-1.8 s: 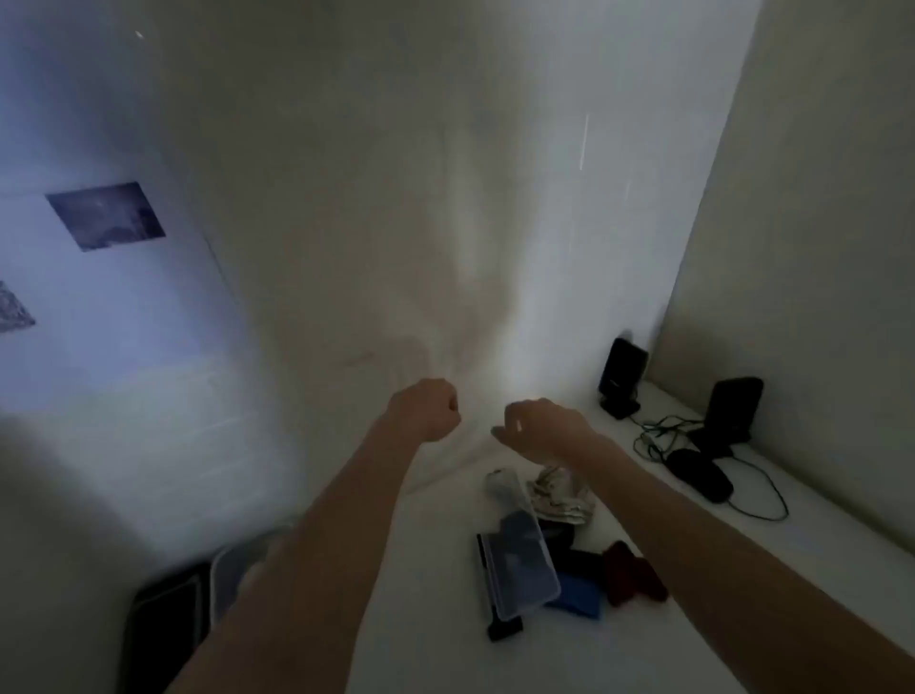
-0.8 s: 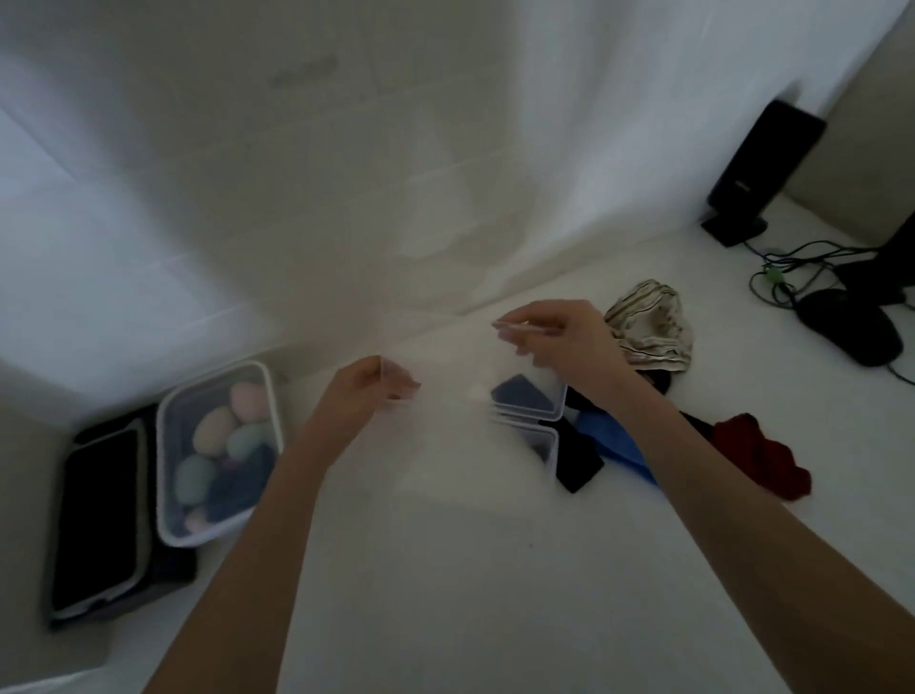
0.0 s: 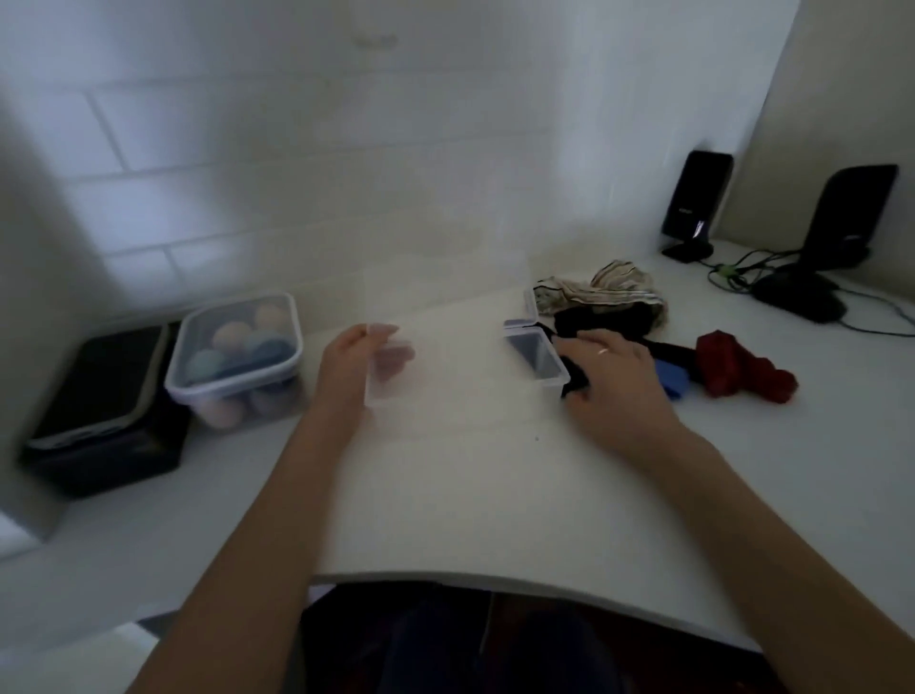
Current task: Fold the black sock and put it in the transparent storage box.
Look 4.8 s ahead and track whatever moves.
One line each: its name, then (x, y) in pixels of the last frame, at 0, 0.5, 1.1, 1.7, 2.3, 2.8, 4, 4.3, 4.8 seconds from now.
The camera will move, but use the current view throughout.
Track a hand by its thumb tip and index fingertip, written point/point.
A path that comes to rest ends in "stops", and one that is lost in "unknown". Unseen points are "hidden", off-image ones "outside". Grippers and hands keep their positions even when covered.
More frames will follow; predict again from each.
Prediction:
transparent hinged storage box: (457, 358) (462, 362) (478, 340) stops
black sock: (552, 361) (591, 329) (434, 280) (440, 254) (421, 262) (419, 262) (430, 270) (466, 260) (468, 313)
left hand: (387, 333)/(398, 330) (388, 343)/(394, 322) (433, 277)/(447, 263) (445, 283)/(444, 263) (400, 261)/(413, 248) (425, 287)/(430, 257) (443, 296)/(450, 269) (455, 313)/(461, 315) (479, 384)/(469, 376)
right hand: (578, 386)/(550, 341) (616, 304)/(597, 289) (450, 223)/(450, 197) (443, 259)/(446, 251) (442, 284)/(430, 270) (426, 266)/(438, 274) (430, 260)/(449, 240) (463, 242)/(461, 223) (458, 288)/(461, 285)

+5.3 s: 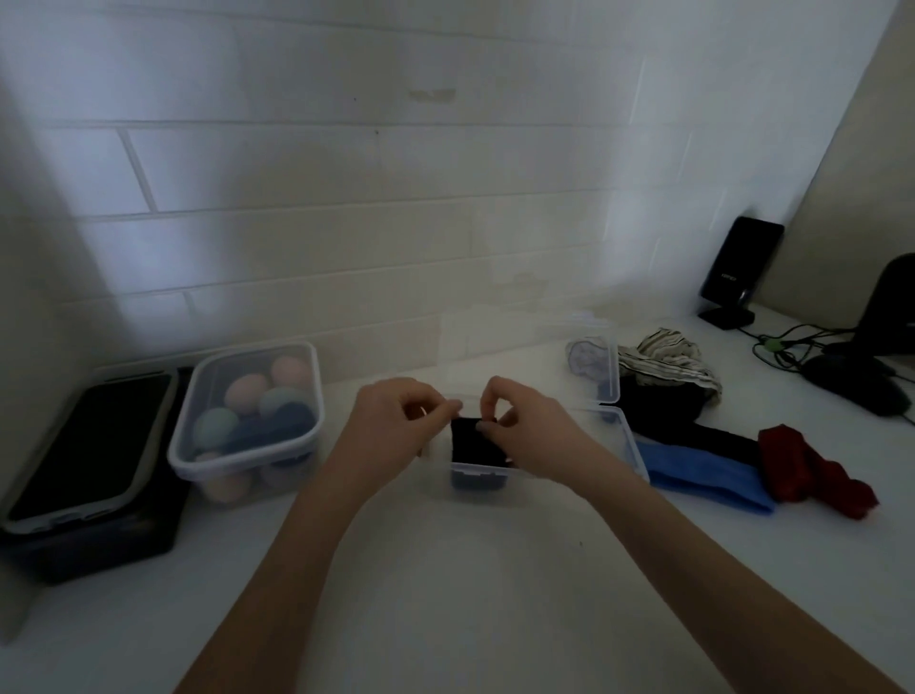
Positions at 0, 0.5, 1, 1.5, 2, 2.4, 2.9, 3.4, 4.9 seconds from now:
transparent hinged storage box: (540, 436) (532, 441) (528, 445) stops
black sock: (478, 449) (456, 463) (451, 472) (451, 469) (456, 461) (456, 461) (450, 469) (451, 404) (446, 474)
left hand: (458, 399)/(457, 417) (456, 410)/(454, 421) (452, 403)/(447, 421) (451, 394)/(445, 415) (455, 400)/(447, 420) (458, 407)/(463, 409) (454, 414)/(455, 412) (462, 424)/(436, 399) (419, 420)/(443, 403)
right hand: (478, 419)/(488, 418) (465, 445)/(451, 433) (443, 468)/(439, 448) (455, 465)/(442, 426) (641, 374)/(623, 364) (545, 398)/(533, 394) (457, 460)/(485, 466) (471, 391)/(477, 389) (429, 472)/(431, 434)

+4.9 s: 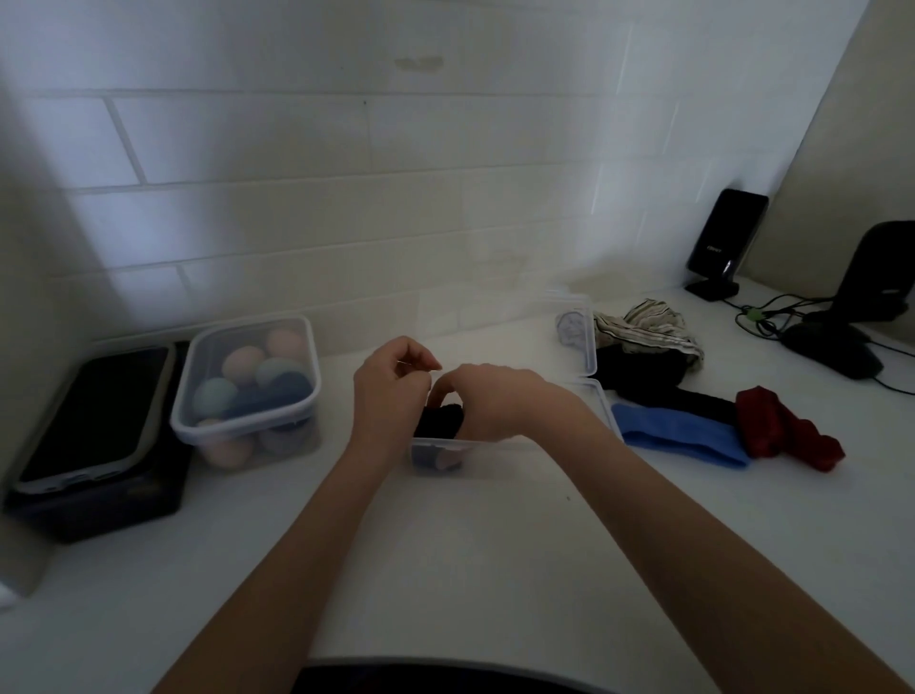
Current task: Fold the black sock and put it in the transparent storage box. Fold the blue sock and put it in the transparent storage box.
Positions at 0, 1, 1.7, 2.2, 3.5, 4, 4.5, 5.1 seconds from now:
transparent hinged storage box: (512, 411) (509, 414) (531, 420) stops
black sock: (439, 434) (463, 451) stops
blue sock: (678, 432) (639, 426) (566, 344) (489, 307) (531, 418) (510, 449) stops
left hand: (413, 387)/(436, 369) (423, 372)/(437, 377) (530, 320)/(526, 349) (499, 320)/(497, 307) (500, 359)/(490, 364) (482, 413)/(444, 433) (493, 433)/(475, 439) (481, 406)/(454, 433)
right hand: (424, 436)/(425, 402) (628, 434)/(611, 406) (563, 292)/(542, 276) (487, 322)/(480, 294) (528, 398)/(536, 387) (517, 429)/(508, 423) (506, 443)/(488, 420) (491, 454)/(476, 424)

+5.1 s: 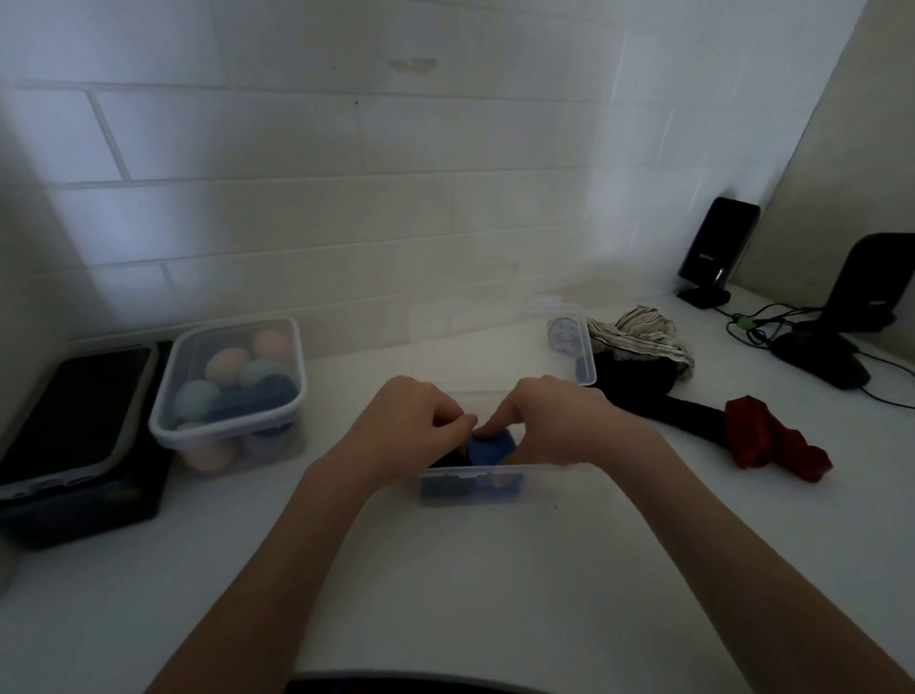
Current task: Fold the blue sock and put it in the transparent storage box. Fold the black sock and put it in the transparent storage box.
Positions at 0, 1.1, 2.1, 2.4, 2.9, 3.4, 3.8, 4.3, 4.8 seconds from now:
black sock: (636, 375) (636, 375) (629, 377) (637, 365) (569, 321) (521, 303) (527, 325) (517, 326) (501, 321)
left hand: (469, 412)/(441, 439) (447, 413)/(469, 433) (426, 385)/(448, 407) (427, 379)/(451, 403) (540, 317)/(536, 299) (518, 330)/(511, 317) (526, 339)/(526, 316) (537, 361)/(511, 345) (503, 302)/(518, 349)
right hand: (478, 461)/(464, 430) (495, 452)/(484, 437) (642, 393)/(645, 375) (625, 358)/(636, 358) (585, 242)/(539, 264) (513, 294)/(506, 264) (531, 270)/(527, 264) (527, 274)/(519, 265) (558, 243)/(535, 269)

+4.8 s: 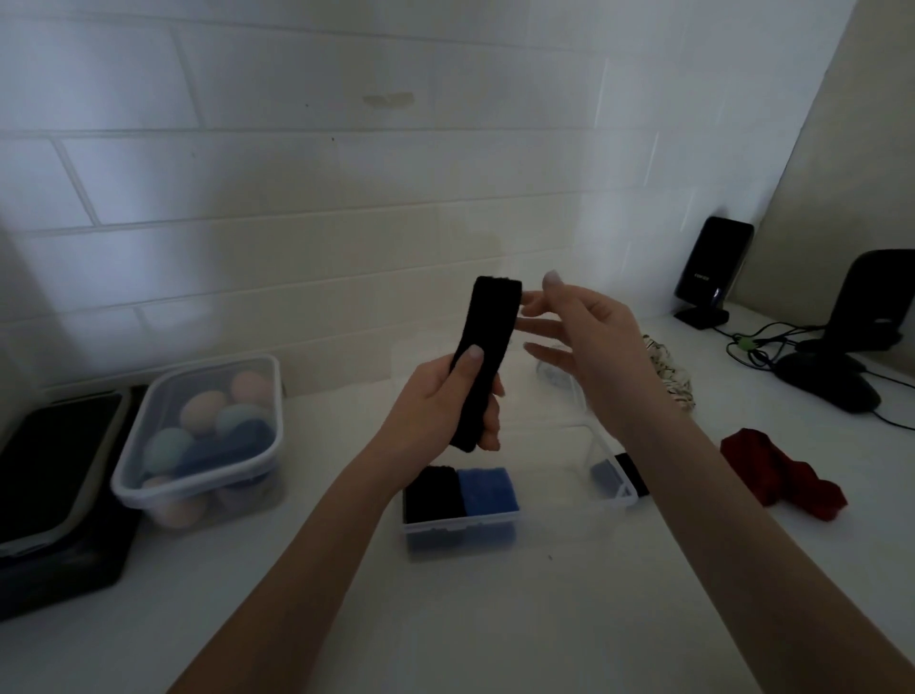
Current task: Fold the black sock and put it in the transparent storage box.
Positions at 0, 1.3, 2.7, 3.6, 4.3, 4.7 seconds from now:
black sock: (483, 361) (447, 359) (476, 362) (488, 368) (489, 384) (548, 427)
left hand: (484, 341)/(503, 390) (435, 332)/(418, 315) (481, 358)/(488, 344) (494, 370)/(463, 361) (499, 381)/(503, 390) (507, 390)/(514, 400)
right hand: (541, 276)/(519, 303) (488, 373)/(448, 359) (497, 327)/(477, 317) (493, 332)/(483, 326) (484, 345)/(477, 345) (540, 389)/(544, 378)

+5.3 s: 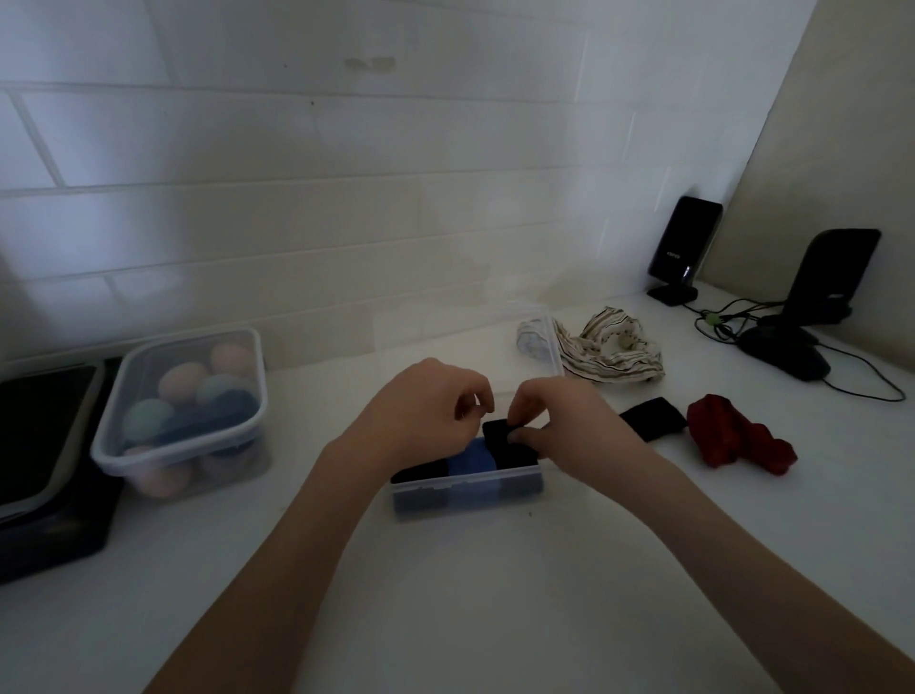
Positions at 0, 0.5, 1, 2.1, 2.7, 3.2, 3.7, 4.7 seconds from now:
black sock: (510, 451) (514, 459) (511, 459) (523, 452) (530, 394) (494, 360) (523, 338) (500, 391)
left hand: (477, 407)/(493, 410) (488, 465)/(506, 439) (486, 464)/(495, 459) (487, 408)/(497, 409) (516, 410)/(523, 400) (491, 367)/(498, 350) (508, 384)/(501, 362) (492, 363)/(512, 357)
right hand: (508, 431)/(508, 423) (509, 463)/(487, 441) (500, 467)/(486, 436) (590, 430)/(585, 416) (528, 349)/(536, 356) (507, 348)/(513, 326) (546, 297)/(543, 300) (519, 371)/(504, 353)

